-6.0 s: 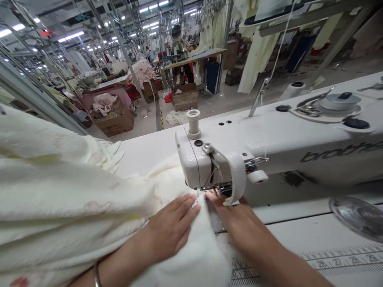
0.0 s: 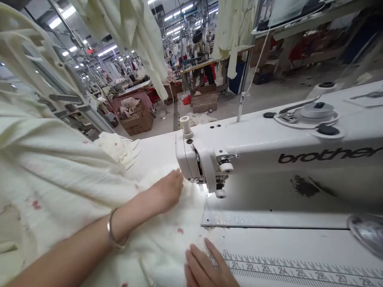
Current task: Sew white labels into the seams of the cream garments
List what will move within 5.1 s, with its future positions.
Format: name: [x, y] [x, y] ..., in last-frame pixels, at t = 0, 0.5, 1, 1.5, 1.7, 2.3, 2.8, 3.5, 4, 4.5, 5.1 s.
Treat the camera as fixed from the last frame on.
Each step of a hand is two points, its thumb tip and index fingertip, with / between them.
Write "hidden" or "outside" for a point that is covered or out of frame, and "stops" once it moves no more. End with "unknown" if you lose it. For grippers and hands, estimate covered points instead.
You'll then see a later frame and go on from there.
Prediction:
cream garment with pink print: [90, 195] [82, 201] [65, 214] [65, 214] [65, 214] [104, 202] [117, 201] [122, 203] [118, 205] [119, 205] [123, 200]
small white label: hidden hidden [89, 104] [193, 258] [186, 262] [200, 232] [207, 218] [208, 219] [206, 217] hidden hidden

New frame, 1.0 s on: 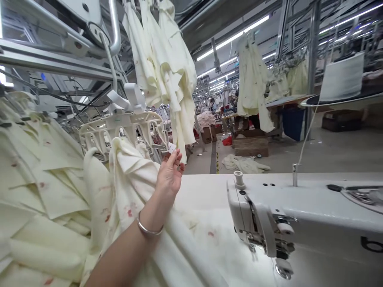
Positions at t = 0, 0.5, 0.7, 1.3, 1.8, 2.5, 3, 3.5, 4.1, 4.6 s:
cream garment with pink print: [150, 211] [150, 211] [150, 211] [160, 221] [171, 225] [173, 229] [170, 229] [171, 229] [171, 227] [171, 216]
small white label: [172, 148] outside outside outside outside outside outside hidden hidden hidden
left hand: [175, 149]/[173, 150] outside outside [231, 250]/[236, 257] [261, 285]/outside outside outside outside outside [234, 280]/[256, 276]

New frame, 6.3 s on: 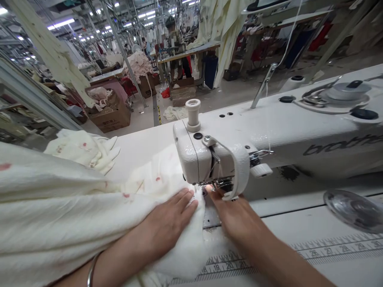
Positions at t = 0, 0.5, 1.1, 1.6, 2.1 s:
cream garment with pink print: [99, 211] [100, 210] [96, 212] [100, 210] [104, 204]
left hand: [184, 217]/[197, 203] [185, 216]/[199, 204] [182, 212]/[197, 201] [186, 210]/[195, 202] [187, 199]/[189, 193]
right hand: [220, 196]/[202, 187] [224, 220]/[202, 200] [221, 215]/[201, 197] [220, 214]/[202, 195] [230, 217]/[204, 195]

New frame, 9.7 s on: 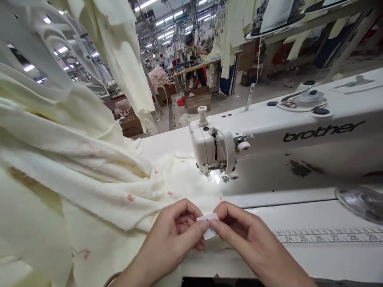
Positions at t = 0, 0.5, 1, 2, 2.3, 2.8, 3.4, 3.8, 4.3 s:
cream garment with pink print: [102, 179] [113, 183] [128, 186] [130, 188] [129, 188] [131, 186] [131, 187] [130, 185] [131, 183]
small white label: [208, 225] [214, 204] [218, 192] [215, 190] [216, 191] [218, 192] hidden hidden hidden
left hand: [214, 219]/[202, 225] [192, 186]/[195, 189] [214, 189]/[212, 193] [204, 194]/[209, 186] [209, 215]/[217, 197] [210, 213]/[220, 198] [202, 201]/[211, 188] [201, 199]/[210, 187] [202, 196]/[210, 187]
right hand: [210, 214]/[217, 230] [224, 223]/[214, 215] [230, 209]/[225, 201] [227, 211]/[221, 196] [228, 209]/[221, 195] [234, 201]/[223, 191] [232, 197]/[214, 185] stops

